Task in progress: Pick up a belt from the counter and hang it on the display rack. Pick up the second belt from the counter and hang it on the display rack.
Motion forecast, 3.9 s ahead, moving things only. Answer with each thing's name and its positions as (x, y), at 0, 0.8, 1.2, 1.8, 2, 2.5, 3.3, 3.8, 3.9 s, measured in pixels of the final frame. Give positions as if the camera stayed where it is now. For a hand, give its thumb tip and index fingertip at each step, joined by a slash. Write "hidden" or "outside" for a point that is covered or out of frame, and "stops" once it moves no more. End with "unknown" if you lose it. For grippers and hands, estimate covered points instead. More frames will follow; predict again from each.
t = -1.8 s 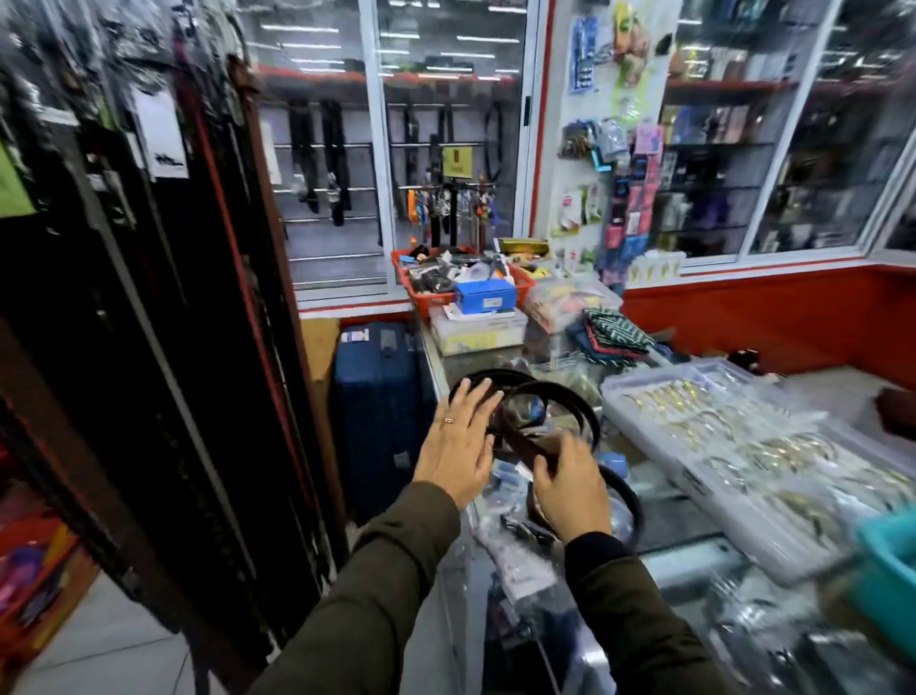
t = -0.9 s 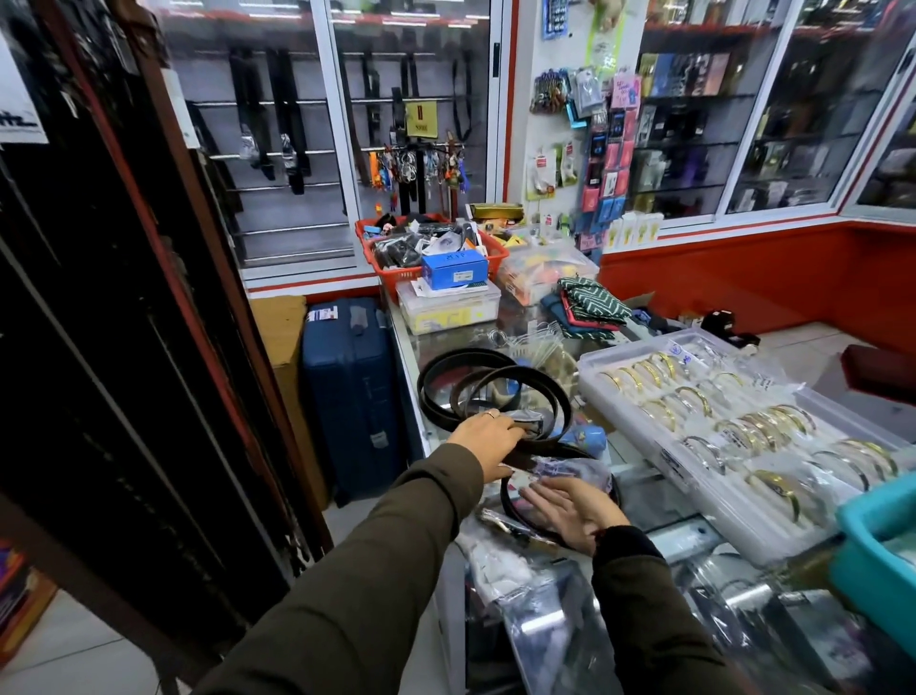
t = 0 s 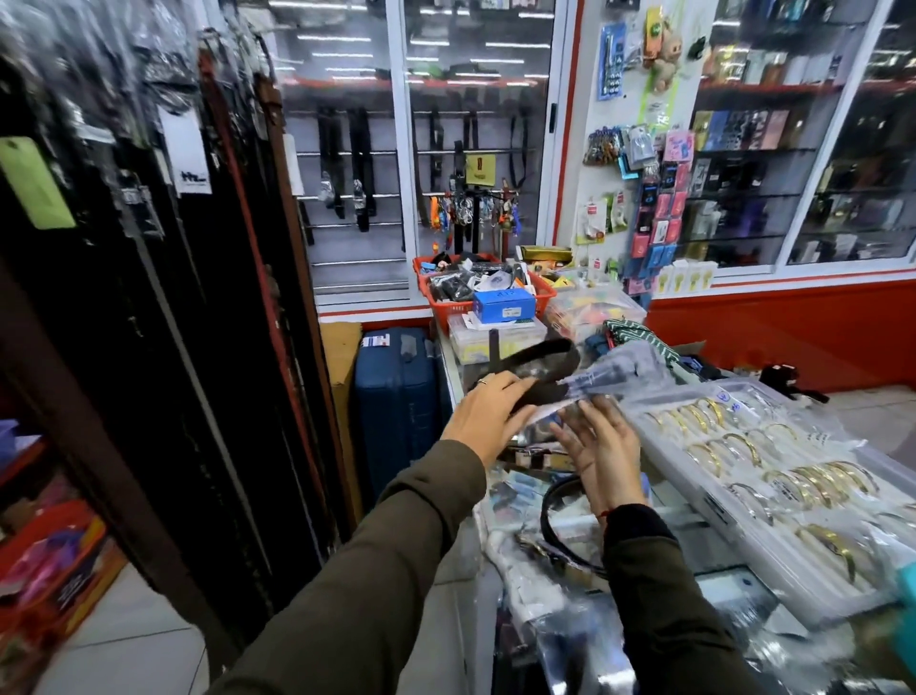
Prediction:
dark brown belt with wrapped buckle and yellow tag: (547, 375) (281, 436) (200, 438) outside outside outside outside stops
left hand: (532, 398)/(531, 371) (246, 396)/(261, 361) (136, 354)/(148, 349) outside outside outside outside (193, 451)/(177, 389) (255, 473)/(247, 414)
right hand: (577, 405)/(582, 395) (262, 324)/(252, 320) (151, 317)/(148, 305) outside outside outside outside (251, 447)/(263, 393) (313, 470)/(328, 419)

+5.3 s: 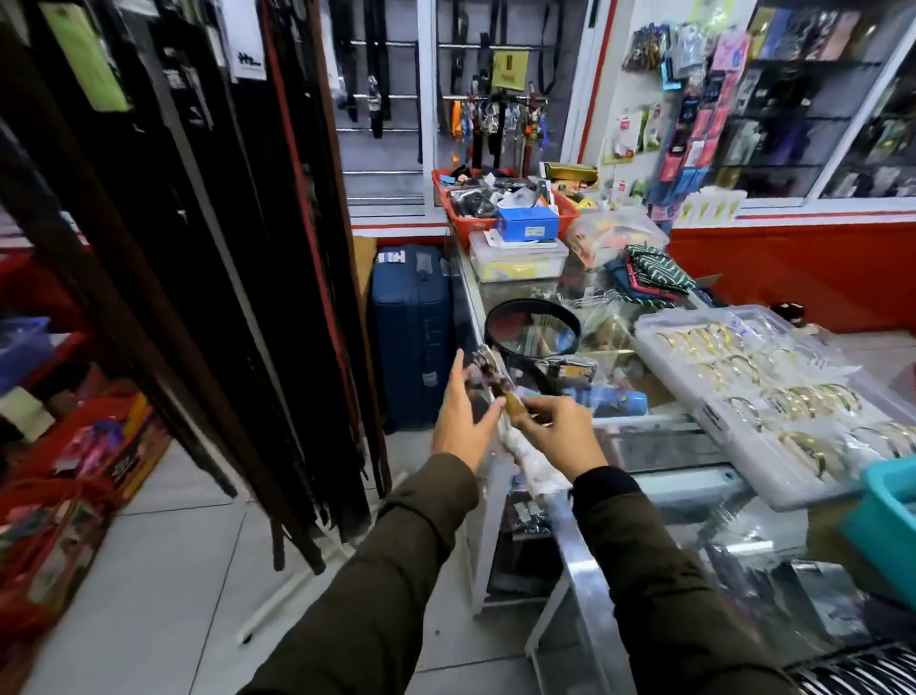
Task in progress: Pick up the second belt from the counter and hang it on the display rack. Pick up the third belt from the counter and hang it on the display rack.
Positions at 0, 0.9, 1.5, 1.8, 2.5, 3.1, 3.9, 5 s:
dark belt with silver buckle and yellow-white tag: (515, 394) (356, 441) (240, 427) (91, 369) outside outside (42, 257) (42, 257)
black belt with wrapped buckle and orange tag: (534, 335) (534, 335) (534, 335) (534, 335) (534, 335) (534, 335) (534, 335) (499, 336)
left hand: (500, 398)/(463, 352) (336, 382)/(337, 381) (210, 299)/(210, 292) (17, 190)/(9, 171) outside outside (365, 337)/(359, 287) (538, 356)/(534, 352)
right hand: (510, 409)/(508, 413) (340, 415)/(345, 399) (237, 323)/(227, 293) (66, 222)/(58, 182) outside outside (409, 325)/(403, 289) (543, 370)/(540, 369)

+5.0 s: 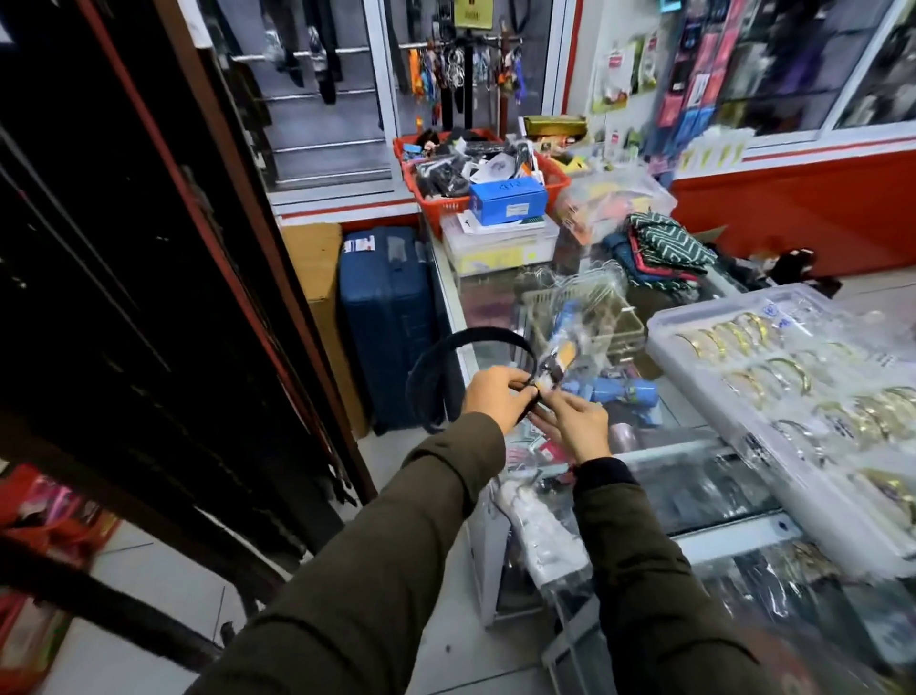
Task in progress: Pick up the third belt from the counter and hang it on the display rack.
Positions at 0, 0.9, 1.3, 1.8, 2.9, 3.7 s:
black belt with wrapped buckle and orange tag: (479, 370) (320, 577) (10, 629) hidden hidden hidden
left hand: (532, 387)/(527, 379) (334, 390)/(324, 372) (165, 246)/(155, 222) outside outside outside
right hand: (540, 403)/(536, 403) (361, 395)/(356, 364) (215, 262)/(200, 198) outside outside outside

